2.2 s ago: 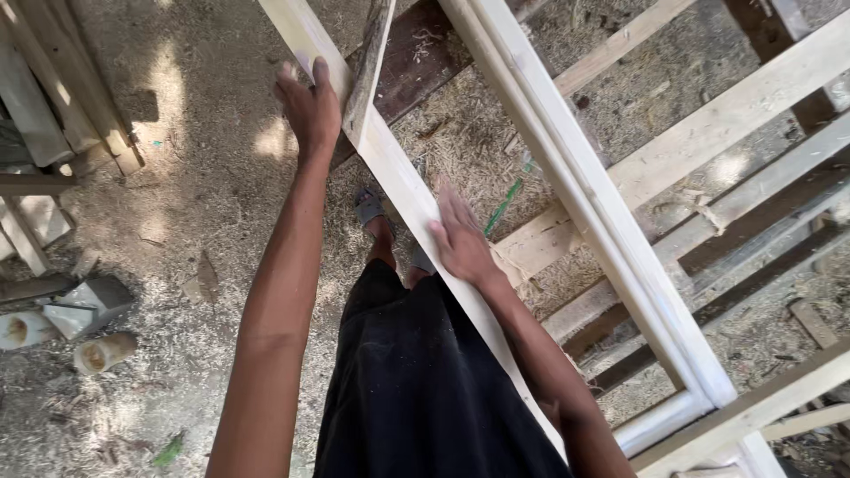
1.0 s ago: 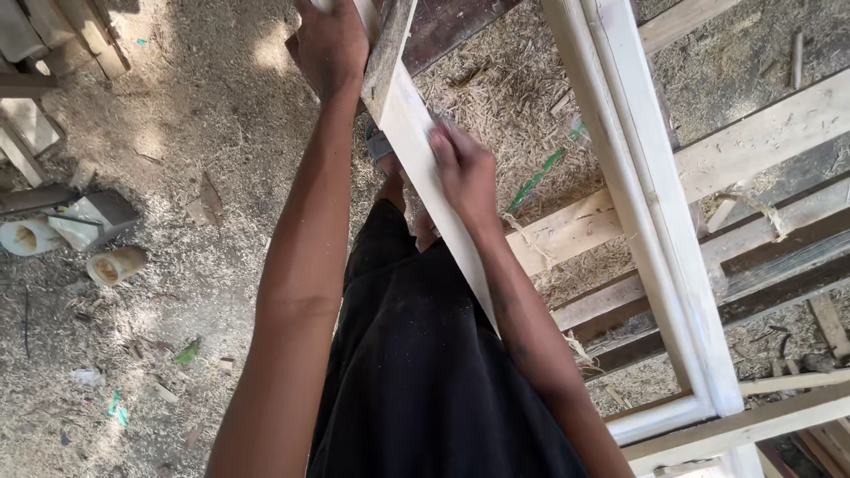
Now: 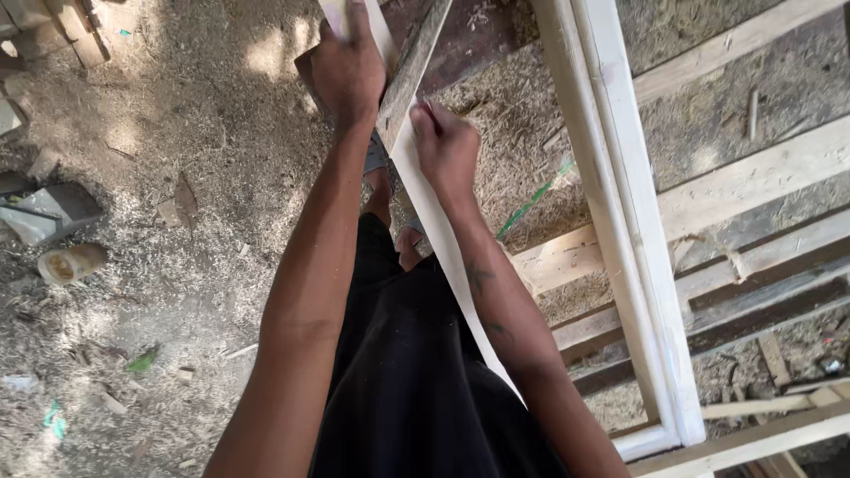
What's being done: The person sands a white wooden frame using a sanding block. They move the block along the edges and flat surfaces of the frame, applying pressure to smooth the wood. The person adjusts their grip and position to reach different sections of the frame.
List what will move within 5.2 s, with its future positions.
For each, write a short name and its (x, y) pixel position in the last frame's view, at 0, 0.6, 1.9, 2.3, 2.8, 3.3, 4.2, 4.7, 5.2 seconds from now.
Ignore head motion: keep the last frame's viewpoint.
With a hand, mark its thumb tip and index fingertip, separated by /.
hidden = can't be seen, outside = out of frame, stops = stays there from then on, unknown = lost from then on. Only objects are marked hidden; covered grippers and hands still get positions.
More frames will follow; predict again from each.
left hand: (351, 1)/(355, 33) outside/(301, 1) (355, 62)/(338, 49) (362, 60)/(342, 48) (361, 20)/(349, 25) (373, 17)/(327, 22) (373, 17)/(316, 17) (371, 25)/(321, 18) (374, 20)/(322, 14)
right hand: (422, 117)/(422, 113) (420, 107)/(418, 120) (431, 111)/(448, 85) (415, 130)/(426, 96) (410, 127)/(424, 94) (427, 124)/(427, 83) (405, 111)/(414, 68) (393, 117)/(416, 81) (385, 131)/(411, 79)

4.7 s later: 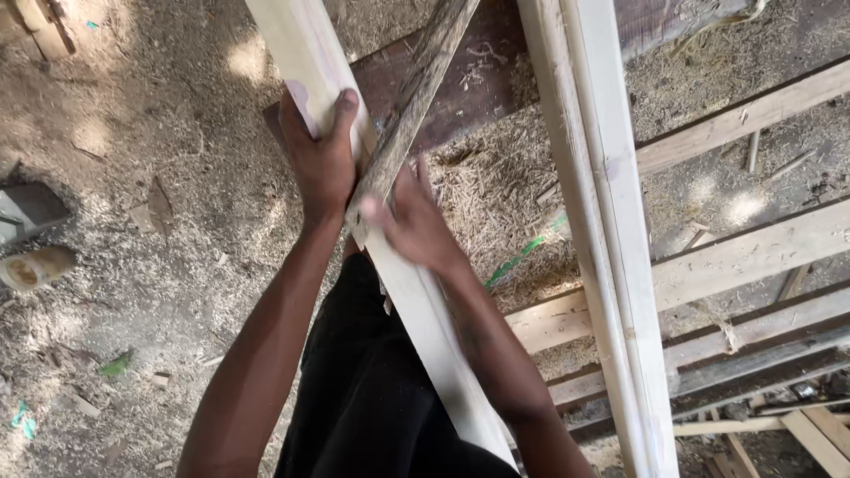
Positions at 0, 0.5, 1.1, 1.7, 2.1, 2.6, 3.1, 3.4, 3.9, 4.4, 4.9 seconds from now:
left hand: (348, 92)/(290, 73) (351, 88)/(292, 69) (350, 82)/(304, 67) (350, 90)/(302, 78) (354, 86)/(316, 77) (350, 84)/(310, 71) (363, 114)/(266, 108) (449, 247)/(417, 192) (480, 356)/(473, 345) (478, 314)/(457, 277) (493, 368)/(477, 330)
right hand: (366, 210)/(398, 152) (354, 236)/(391, 158) (360, 210)/(394, 140) (345, 259)/(414, 164) (359, 248)/(407, 161) (374, 242)/(411, 175) (404, 302)/(438, 246) (431, 371)/(456, 320) (462, 426)/(492, 379) outside/(520, 440) (481, 440)/(504, 403)

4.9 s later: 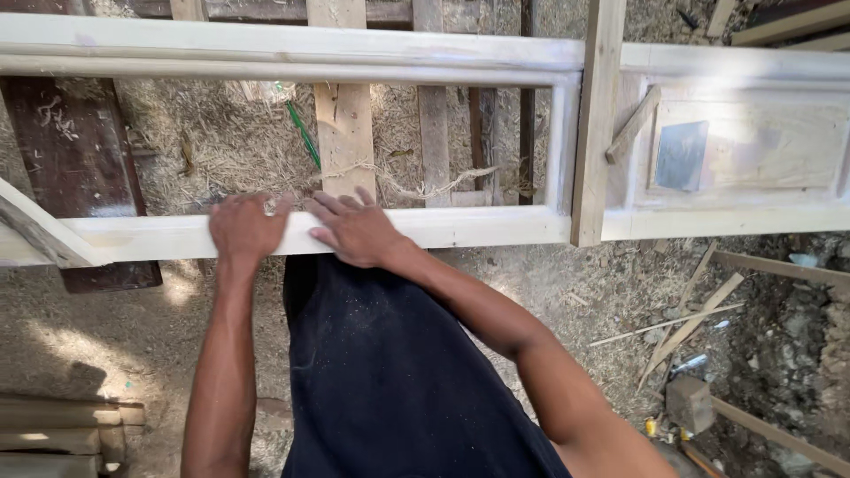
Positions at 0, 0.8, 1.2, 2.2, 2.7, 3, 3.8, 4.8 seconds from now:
small sanding block with reddish sandpaper: hidden (478, 207) (467, 308) (441, 194) (448, 211) (463, 208) hidden (373, 212)
left hand: (284, 198)/(268, 200) (413, 237)/(429, 203) (503, 228)/(524, 208) (449, 198)/(436, 202) (454, 219)/(446, 211) (474, 214)/(461, 212) (497, 211)/(486, 208) (398, 214)/(387, 211)
right hand: (323, 234)/(321, 199) (474, 213)/(484, 197) (466, 308)/(474, 297) (503, 245)/(540, 254) (570, 227)/(569, 242) stops

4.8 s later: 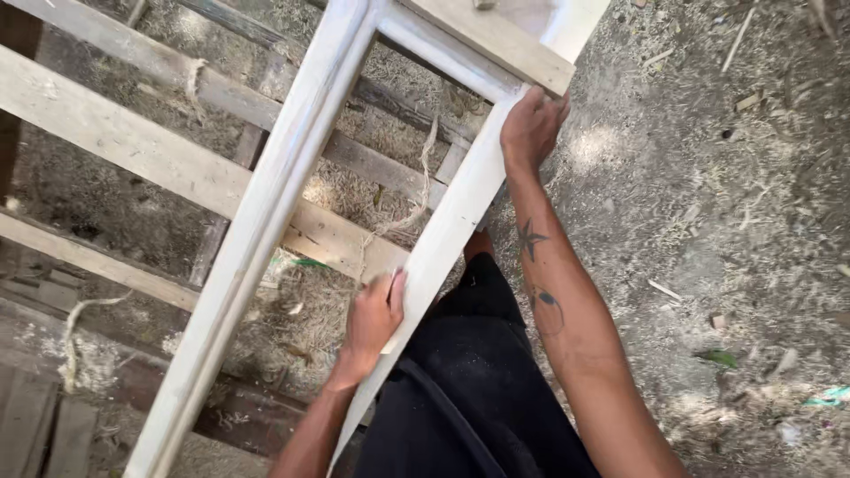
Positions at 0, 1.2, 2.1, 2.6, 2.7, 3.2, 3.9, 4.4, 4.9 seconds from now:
small sanding block with reddish sandpaper: (393, 287) (406, 245) hidden hidden hidden hidden hidden hidden (488, 109)
left hand: (407, 268)/(401, 272) (422, 234)/(419, 244) (379, 302)/(386, 294) (453, 187)/(456, 189) (387, 301)/(389, 304) (494, 149)/(491, 146) (439, 211)/(437, 212) (402, 268)/(399, 268) (498, 111)/(487, 123)
right hand: (539, 93)/(560, 96) (534, 93)/(555, 99) (535, 86)/(539, 92) (538, 90)/(541, 103) (558, 81)/(551, 92) (555, 97)/(564, 113) (546, 75)/(558, 95) (545, 87)/(557, 94) (542, 93)/(552, 101)

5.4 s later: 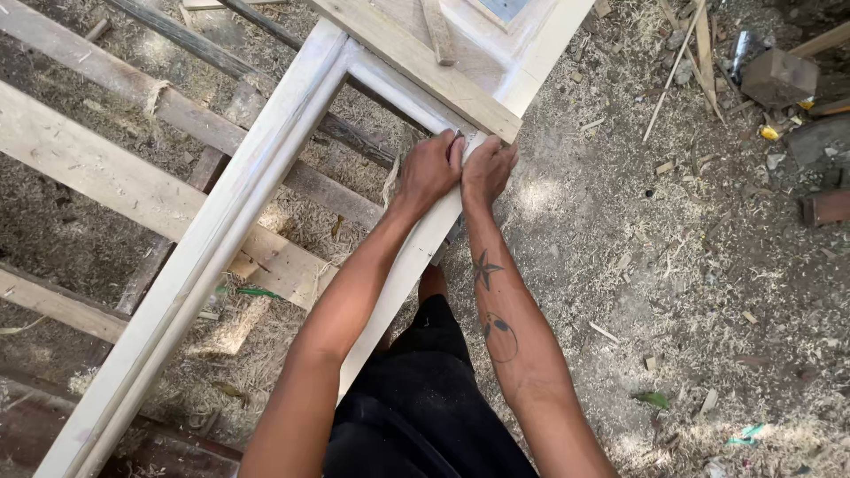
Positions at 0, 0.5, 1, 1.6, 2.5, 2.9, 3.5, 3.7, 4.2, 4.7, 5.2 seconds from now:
right hand: (499, 138)/(517, 144) (499, 139)/(513, 140) (498, 139)/(497, 149) (497, 140)/(517, 144) (495, 140)/(493, 150) (502, 134)/(492, 145) (498, 135)/(490, 146) (495, 138)/(489, 148) (500, 127)/(494, 137) (498, 136)/(489, 149) (498, 136)/(490, 148)

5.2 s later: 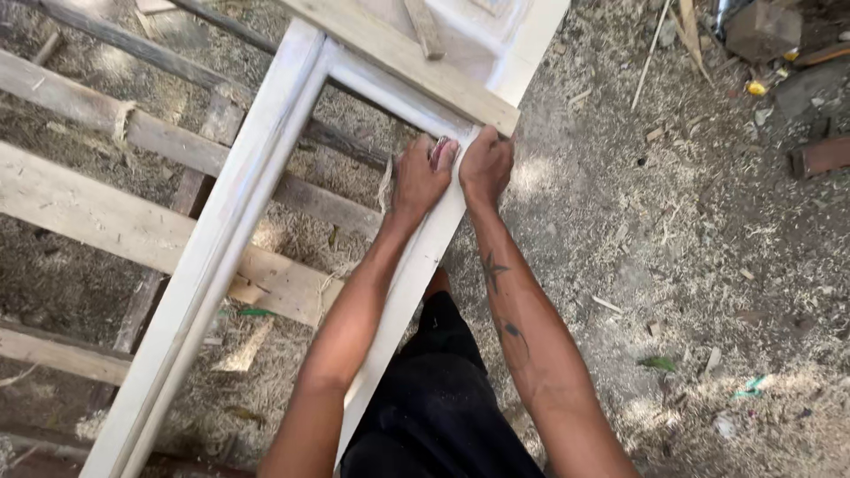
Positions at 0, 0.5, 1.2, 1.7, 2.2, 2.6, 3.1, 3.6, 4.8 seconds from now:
small sanding block with reddish sandpaper: (440, 150) (446, 149) (441, 178) (423, 220) (403, 258) (421, 200) (312, 321) (301, 263) (296, 127)
left hand: (450, 147)/(436, 149) (449, 147)/(445, 151) (448, 170)/(441, 163) (433, 216)/(428, 205) (414, 254)/(410, 243) (429, 207)/(426, 199) (308, 309)/(313, 302) (238, 284)/(236, 275) (145, 264)/(159, 275)
right hand: (492, 128)/(483, 139) (490, 125)/(484, 138) (490, 126)/(482, 138) (489, 131)/(478, 142) (489, 129)/(485, 134) (487, 125)/(483, 134) (467, 177)/(492, 158) (294, 250)/(304, 257) (286, 124)/(296, 130)

